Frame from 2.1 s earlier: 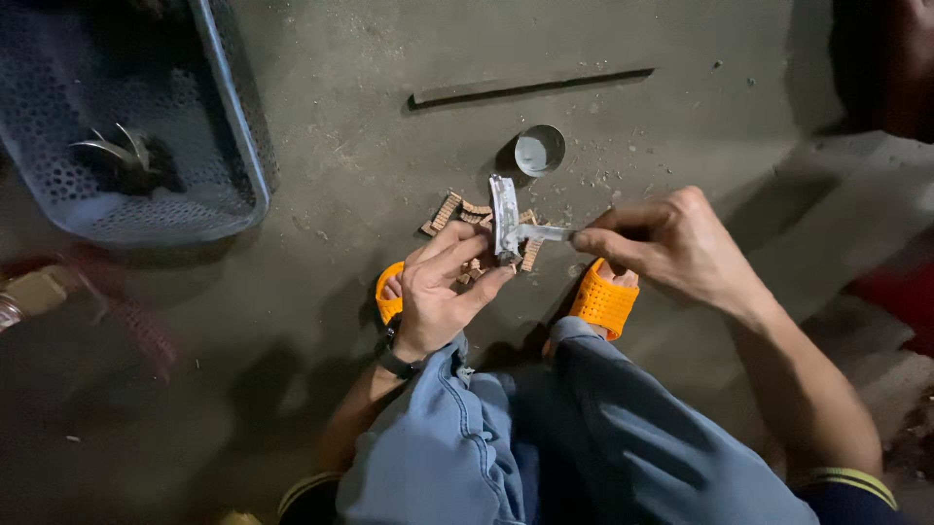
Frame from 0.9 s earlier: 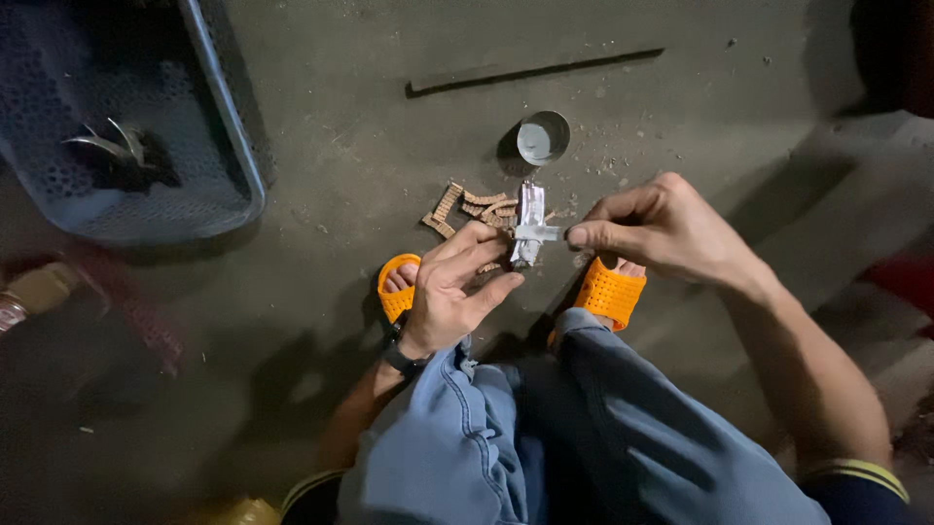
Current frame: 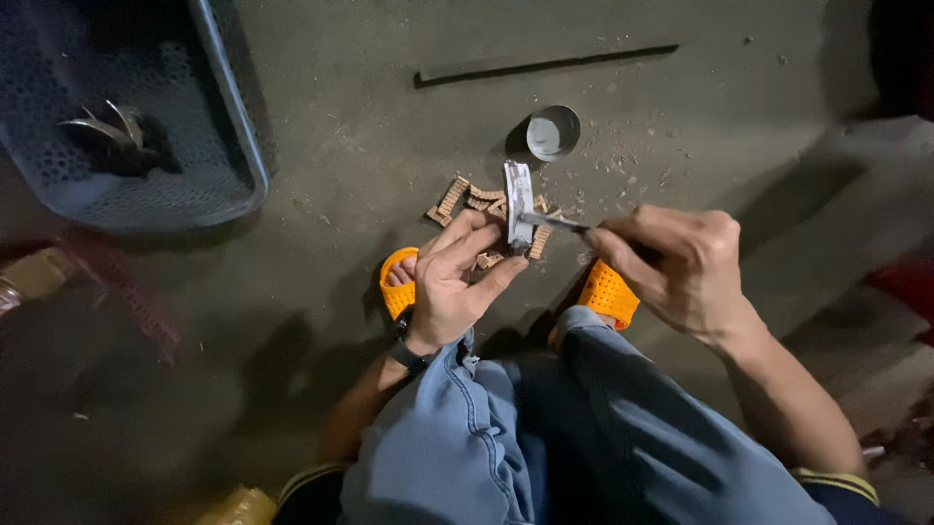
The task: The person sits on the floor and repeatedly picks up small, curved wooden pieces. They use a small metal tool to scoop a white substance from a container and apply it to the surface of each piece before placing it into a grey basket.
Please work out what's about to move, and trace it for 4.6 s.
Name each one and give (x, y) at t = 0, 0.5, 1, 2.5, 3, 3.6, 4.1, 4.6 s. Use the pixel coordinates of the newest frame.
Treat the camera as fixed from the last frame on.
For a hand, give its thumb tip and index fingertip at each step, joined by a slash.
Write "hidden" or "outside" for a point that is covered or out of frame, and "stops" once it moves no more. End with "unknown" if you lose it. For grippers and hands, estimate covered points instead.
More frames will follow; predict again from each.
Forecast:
small metal spatula: (566, 225) (566, 234) (568, 227) (576, 254) (555, 251) (559, 244) (576, 230) (593, 214)
curved brake shoe piece: (520, 206) (516, 201) (537, 213) (524, 214) (530, 218) (527, 214) (545, 229) (557, 235)
left hand: (528, 256)/(512, 240) (530, 251)/(508, 231) (530, 260)/(522, 241) (532, 269)/(511, 249) (536, 271)/(516, 250) (533, 267)/(516, 245) (526, 269)/(521, 255) (532, 276)/(528, 264)
right hand: (589, 238)/(592, 239) (586, 244)/(588, 247) (590, 235)/(593, 237) (593, 253)/(597, 257) (571, 255)/(574, 264) (579, 250)/(584, 253) (593, 234)/(598, 247) (603, 221)/(610, 243)

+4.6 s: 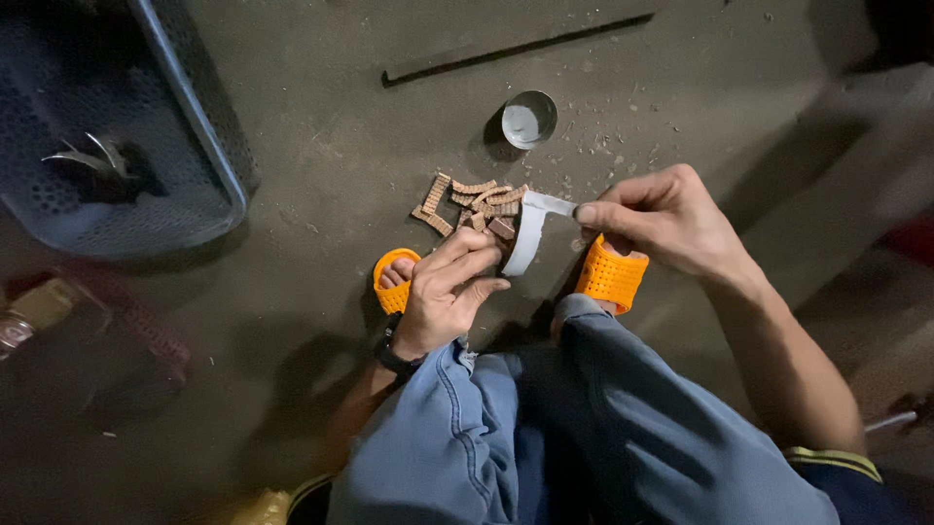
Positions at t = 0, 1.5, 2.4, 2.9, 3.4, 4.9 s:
small metal spatula: (566, 209) (563, 134) (543, 147) (553, 144) (566, 145) (552, 241)
curved brake shoe piece: (527, 235) hidden hidden outside stops
curved brake shoe piece: hidden hidden hidden hidden outside (491, 200)
left hand: (508, 277)/(504, 266) (537, 160)/(508, 76) (528, 157)/(500, 93) (30, 52)/(17, 51) (46, 109)/(49, 93) (522, 250)/(500, 243)
right hand: (576, 215)/(586, 237) (588, 147)/(588, 143) (550, 168)/(552, 166) (565, 162)/(574, 151) (576, 156)/(586, 141) (575, 248)/(574, 246)

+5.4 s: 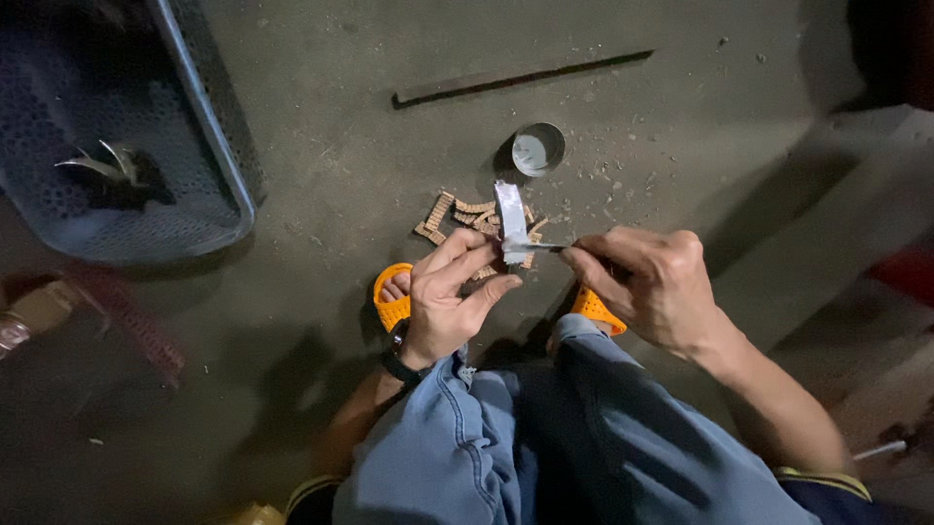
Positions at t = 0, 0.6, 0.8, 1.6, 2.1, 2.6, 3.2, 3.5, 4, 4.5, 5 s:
small metal spatula: (552, 248) (571, 233) (576, 231) (601, 162) (568, 170) (537, 177) (543, 176) (552, 181) (534, 252) (552, 260) (545, 258)
curved brake shoe piece: (512, 223) (536, 247) (541, 253) (465, 44) outside stops
curved brake shoe piece: hidden hidden hidden hidden hidden hidden outside (229, 210) (493, 226) (476, 233) (495, 236)
left hand: (524, 273)/(507, 259) (522, 285)/(514, 275) (522, 291)/(517, 279) (466, 99)/(463, 101) outside (46, 114)/(53, 120) (33, 26)/(27, 24) (262, 242)/(284, 236) (527, 278)/(513, 258) (514, 276)/(489, 264) (517, 279)/(500, 264)
right hand: (569, 256)/(572, 255) (586, 237)/(589, 250) (591, 238)/(594, 253) (606, 186)/(605, 179) (579, 194)/(575, 190) (551, 198)/(553, 188) (557, 203)/(559, 188) (568, 188)/(567, 176) (549, 259)/(552, 272) (572, 266)/(574, 268) (558, 263)/(566, 262)

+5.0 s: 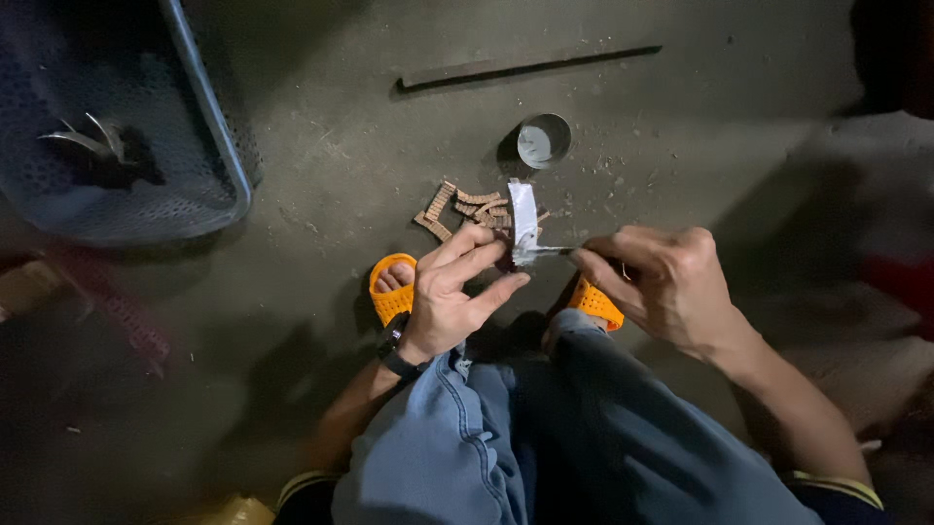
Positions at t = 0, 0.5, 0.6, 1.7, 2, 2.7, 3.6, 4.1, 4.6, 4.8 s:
small metal spatula: (559, 251) (573, 228) (576, 226) (576, 172) (574, 166) (525, 182) (562, 221) (546, 223) (546, 248) (548, 244)
curved brake shoe piece: (524, 223) (540, 237) (546, 243) outside outside outside stops
curved brake shoe piece: (77, 139) (77, 139) (77, 139) (77, 139) (77, 139) (77, 139) (472, 207) (507, 219) stops
left hand: (529, 271)/(513, 256) (526, 275)/(521, 265) (523, 279)/(520, 271) outside outside (119, 192)/(101, 195) (487, 261)/(481, 231) (524, 269)/(512, 251) stops
right hand: (573, 256)/(580, 256) (588, 231)/(591, 244) (593, 233)/(599, 248) (585, 191)/(583, 185) (583, 186)/(576, 183) (539, 204)/(537, 194) (579, 231)/(575, 251) (560, 233)/(562, 245) (559, 257)/(566, 259) (563, 251)/(567, 254)

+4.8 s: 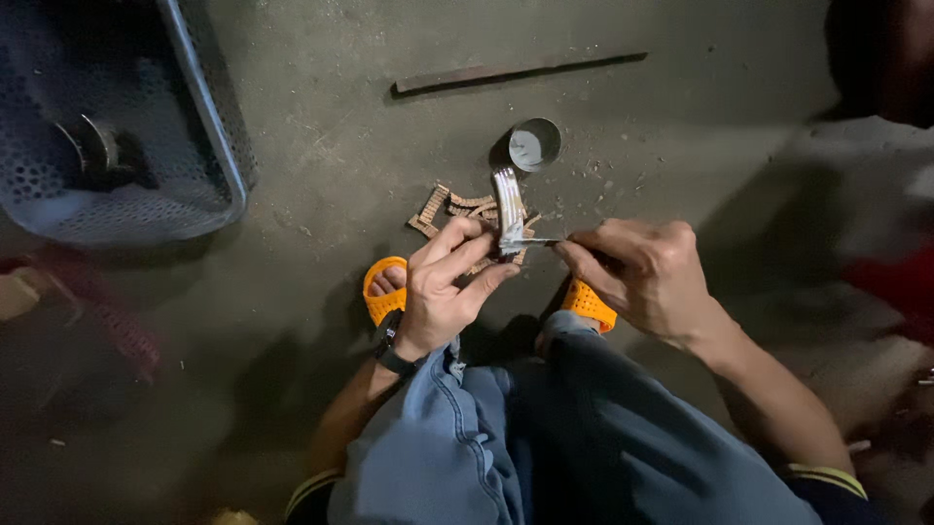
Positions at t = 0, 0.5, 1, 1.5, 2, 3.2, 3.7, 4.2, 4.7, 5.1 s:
small metal spatula: (544, 241) (557, 223) (599, 189) (565, 190) (555, 186) (562, 172) (530, 248) (545, 242) (538, 244) (550, 231)
curved brake shoe piece: (511, 211) (525, 233) (526, 237) outside outside hidden hidden hidden hidden hidden
curved brake shoe piece: (73, 144) (73, 144) (73, 144) (73, 144) (73, 144) (302, 217) (498, 216) (493, 212) (503, 218) (515, 230)
left hand: (522, 262)/(505, 249) (517, 274)/(508, 263) (516, 284)/(511, 268) outside (434, 25)/(430, 5) (308, 256)/(305, 246) (521, 276)/(499, 261) (514, 266)/(493, 251) (514, 265)/(501, 249) (512, 271)/(506, 258)
right hand: (559, 247)/(563, 250) (572, 229)/(576, 239) (596, 212)/(603, 238) (567, 208)/(563, 211) (564, 207)/(557, 211) (575, 195)/(567, 208) (545, 256)/(548, 267) (560, 252)/(561, 252) (555, 252)/(557, 252) (563, 235)/(566, 243)

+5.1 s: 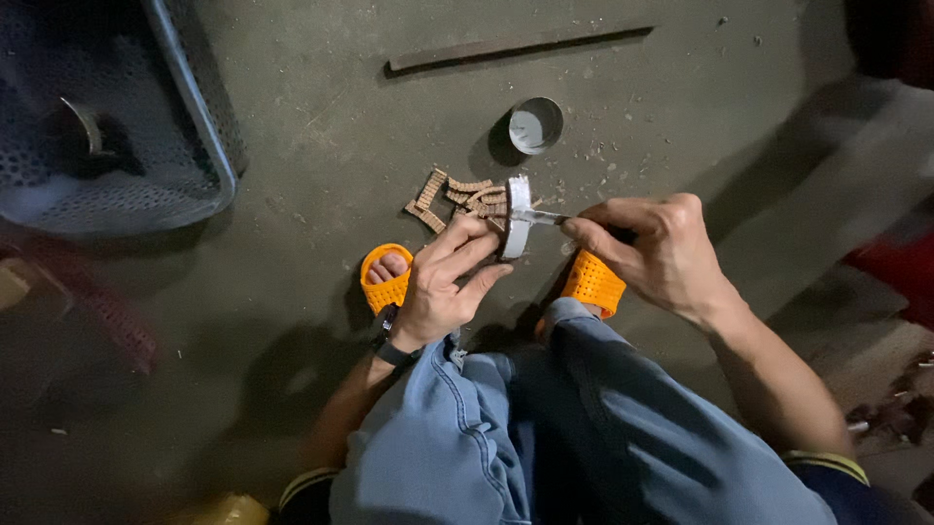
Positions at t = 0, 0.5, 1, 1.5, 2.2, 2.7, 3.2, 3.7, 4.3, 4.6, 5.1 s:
small metal spatula: (553, 219) (565, 213) (571, 185) (531, 236) (537, 226) (538, 242) (542, 248) (540, 236) (558, 222) (567, 219) (575, 149)
curved brake shoe piece: (517, 217) (529, 238) (516, 224) (505, 210) (502, 213) (511, 215) (498, 207) (508, 218) (528, 239) (531, 240) (498, 206)
left hand: (513, 261)/(507, 247) (510, 275)/(510, 260) (517, 272)/(511, 254) (517, 258)/(503, 242) (512, 260)/(499, 241) (515, 264)/(501, 248) (509, 255)/(495, 239) (511, 264)/(499, 246) (508, 275)/(507, 261) (511, 278)/(512, 263) (497, 240)/(497, 225)
right hand: (567, 223)/(569, 231) (578, 225)/(590, 242) (599, 204)/(588, 196) (549, 243)/(549, 252) (555, 232)/(555, 235) (555, 244)/(556, 256) (562, 254)/(564, 259) (563, 245)/(564, 245) (575, 230)/(579, 244) (584, 223)/(586, 243) (594, 178)/(586, 165)

